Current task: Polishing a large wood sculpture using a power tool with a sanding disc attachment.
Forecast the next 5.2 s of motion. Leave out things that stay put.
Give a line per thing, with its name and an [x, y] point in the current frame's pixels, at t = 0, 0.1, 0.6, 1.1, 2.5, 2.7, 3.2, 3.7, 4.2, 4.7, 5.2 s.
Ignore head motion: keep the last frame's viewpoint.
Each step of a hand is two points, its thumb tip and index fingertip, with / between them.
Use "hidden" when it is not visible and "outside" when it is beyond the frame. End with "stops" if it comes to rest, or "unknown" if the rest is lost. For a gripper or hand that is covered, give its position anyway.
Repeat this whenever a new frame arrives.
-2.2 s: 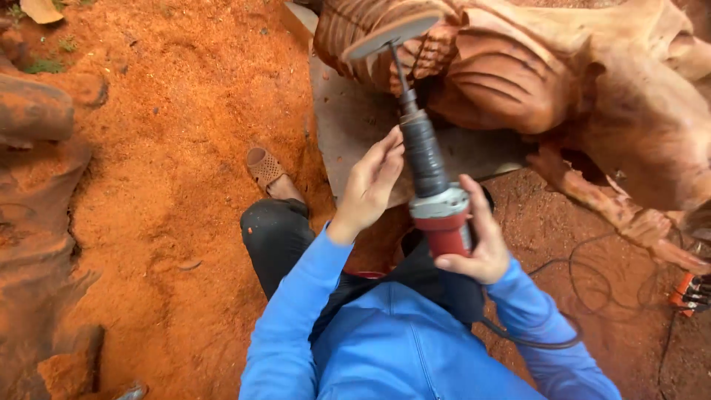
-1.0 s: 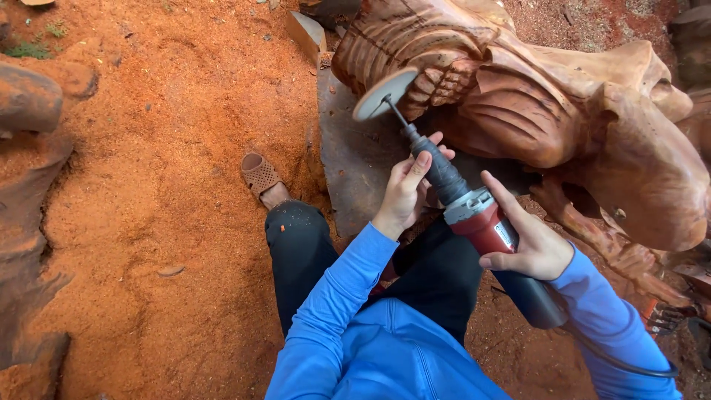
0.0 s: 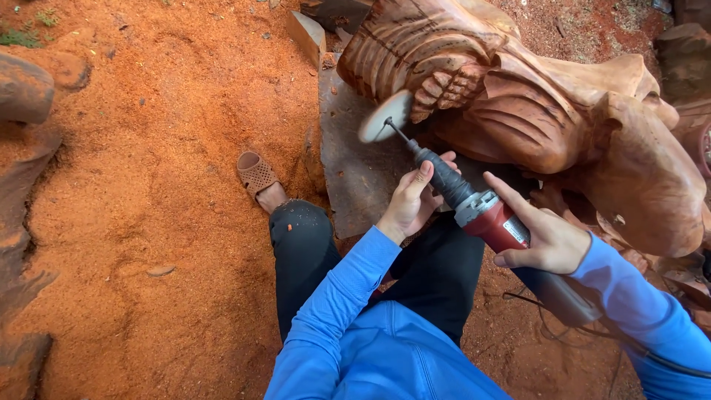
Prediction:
red and black power grinder with sanding disc: [483, 216] [478, 215] [470, 217] [482, 204] [496, 205] [495, 204] [486, 203] [438, 213] [448, 221] [445, 222] [464, 217]
left hand: [427, 164]/[452, 168] [425, 169]/[449, 170] [441, 146]/[452, 149] [445, 134]/[448, 114] [431, 165]/[453, 169] [428, 163]/[451, 161] [429, 152]/[448, 148] [434, 136]/[439, 140] [460, 145]/[457, 150] [445, 150]/[450, 154] [432, 149]/[441, 148]
right hand: [500, 260]/[488, 173] [495, 260]/[482, 176] [489, 301]/[506, 222] [501, 293]/[514, 211] [546, 289]/[527, 198] [547, 290]/[527, 199] [522, 291]/[516, 205] [429, 291]/[461, 222] [432, 299]/[465, 233] [434, 300]/[462, 234] [476, 303]/[489, 226]

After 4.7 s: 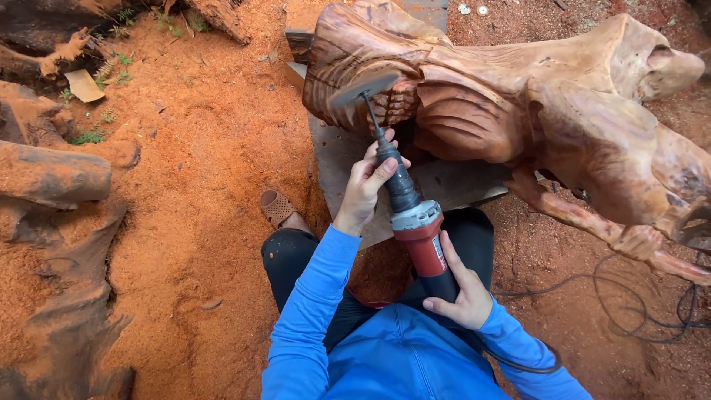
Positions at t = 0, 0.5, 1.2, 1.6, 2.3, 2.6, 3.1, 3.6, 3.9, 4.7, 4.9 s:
red and black power grinder with sanding disc: [418, 227] [434, 218] [448, 227] [451, 228] [451, 231] [357, 211] [311, 209] [331, 220] [415, 266] [463, 250] [463, 256]
left hand: [395, 162]/[407, 164] [387, 163]/[403, 159] [388, 181]/[403, 156] [391, 186]/[407, 162] [391, 187]/[420, 183] [304, 183]/[323, 183] [252, 189]/[273, 185] [270, 189]/[289, 184] [381, 203]/[399, 200] [443, 185]/[457, 185] [437, 190]/[446, 181]
right hand: [425, 302]/[445, 235] [464, 300]/[465, 223] [492, 310]/[478, 227] [496, 314]/[482, 230] [499, 313]/[481, 230] [450, 261]/[442, 231] [320, 369]/[301, 319] [396, 390]/[380, 373] [425, 335]/[450, 270] [464, 315]/[484, 253] [469, 323]/[485, 259]

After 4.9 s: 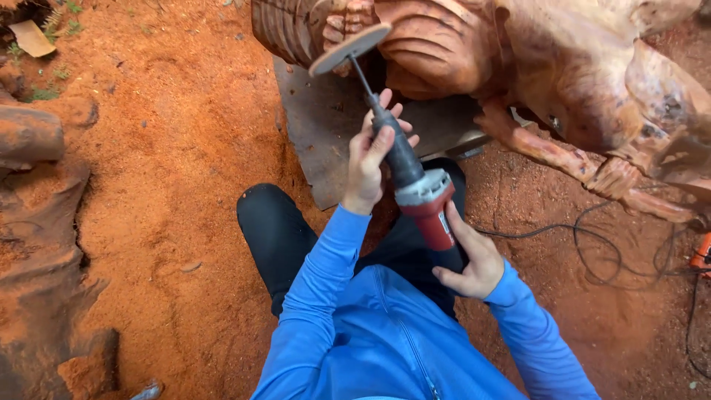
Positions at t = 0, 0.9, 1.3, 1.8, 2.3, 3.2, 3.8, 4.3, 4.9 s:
red and black power grinder with sanding disc: [427, 198] [436, 189] [414, 182] [417, 183] [409, 177] [386, 200] [390, 166] [392, 171] [370, 170]
left hand: [393, 124]/[407, 116] [395, 123]/[408, 114] [400, 101]/[400, 82] [402, 100]/[415, 96] [389, 97]/[403, 98] [364, 114]/[364, 85] [395, 77]/[393, 59] [396, 83]/[390, 48] [401, 79]/[399, 91]
right hand: [435, 268]/[451, 202] [457, 261]/[463, 193] [412, 258]/[442, 192] [415, 256]/[444, 191] [409, 253]/[433, 188] [388, 268]/[411, 197] [373, 239]/[414, 175] [375, 238]/[414, 178] [335, 237]/[392, 181]

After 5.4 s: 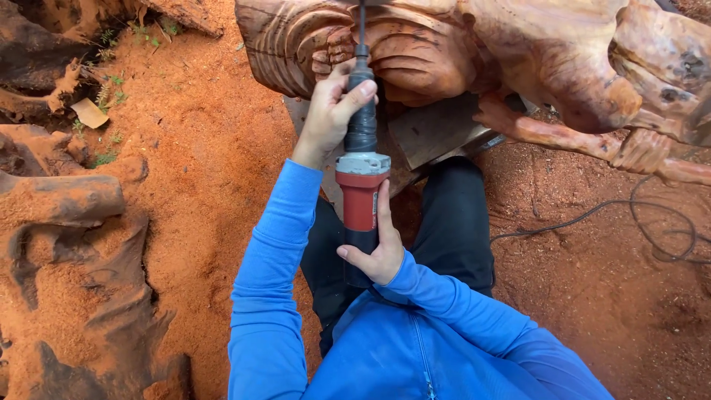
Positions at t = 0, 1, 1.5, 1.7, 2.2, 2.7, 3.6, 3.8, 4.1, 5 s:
red and black power grinder with sanding disc: [362, 177] [359, 168] [352, 169] [352, 177] [357, 178] [364, 182] [365, 175] [368, 170] [374, 168] [383, 166]
left hand: [371, 86]/[375, 87] [374, 78]/[377, 94] [374, 81]/[376, 96] [376, 91]/[378, 101] [382, 93]/[385, 105] [395, 101]/[395, 112] [382, 82]/[384, 99] [378, 74]/[385, 90] [375, 71]/[383, 91] [386, 73]/[385, 90]
right hand: [339, 247]/[386, 182] [332, 240]/[385, 179] [320, 236]/[377, 178] [319, 242]/[376, 186] [321, 240]/[380, 187] [330, 240]/[391, 192] [336, 240]/[390, 181] [341, 239]/[392, 175] [356, 242]/[400, 173] [365, 244]/[407, 172]

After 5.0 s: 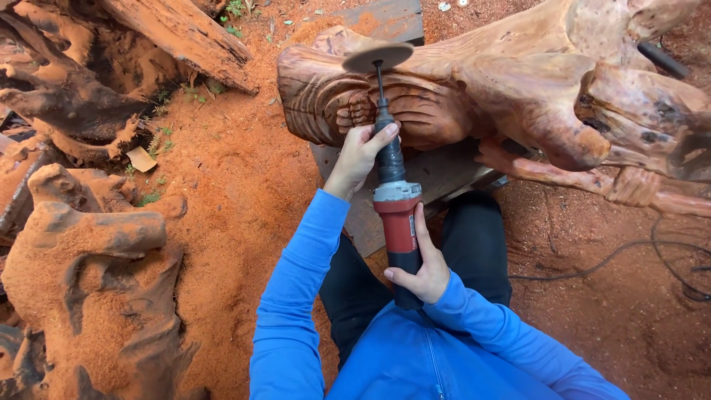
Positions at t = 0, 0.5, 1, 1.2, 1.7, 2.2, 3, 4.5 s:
red and black power grinder with sanding disc: [398, 202] [402, 202] [404, 218] [400, 222] [383, 227] [376, 217] [375, 209] [380, 205]
left hand: [398, 126]/[398, 139] [413, 129]/[411, 143] [414, 142]/[412, 152] [416, 150]/[416, 156] [409, 163]/[417, 163] [408, 153]/[409, 161] [394, 141]/[405, 133] [367, 133]/[378, 134]
right hand: [382, 272]/[419, 208] [380, 269]/[425, 208] [380, 282]/[427, 226] [373, 282]/[423, 231] [353, 260]/[384, 218] [346, 244]/[366, 221] [353, 237]/[368, 213] [368, 249]/[402, 184]

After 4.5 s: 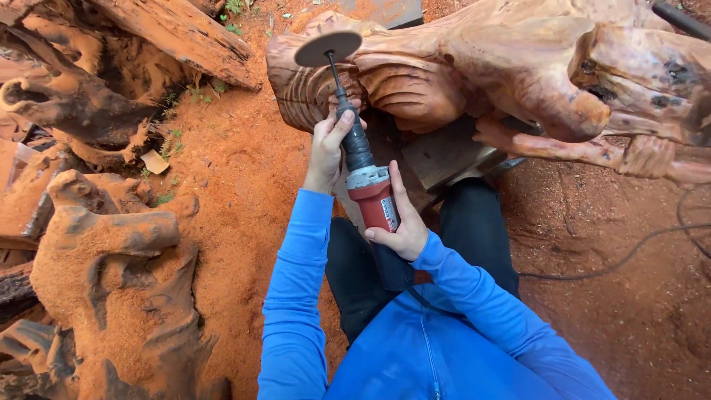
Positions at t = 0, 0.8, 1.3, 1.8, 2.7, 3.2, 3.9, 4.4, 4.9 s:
red and black power grinder with sanding disc: [370, 188] [371, 207] [379, 201] [380, 197] [412, 177] [419, 176] [417, 195] [424, 192] [446, 158]
left hand: [351, 115]/[364, 116] [329, 147]/[337, 129] [338, 138]/[351, 133] [335, 144]/[343, 128] [353, 145]/[362, 130] [359, 147]/[372, 131] [361, 156]/[384, 152] [366, 153]/[388, 147] [373, 132]/[389, 111]
right hand: [361, 233]/[392, 166] [378, 250]/[385, 176] [378, 242]/[391, 170] [388, 240]/[391, 165] [433, 217]/[410, 139] [441, 218]/[419, 139] [436, 239]/[419, 157] [447, 237]/[430, 152] [477, 199]/[438, 112]

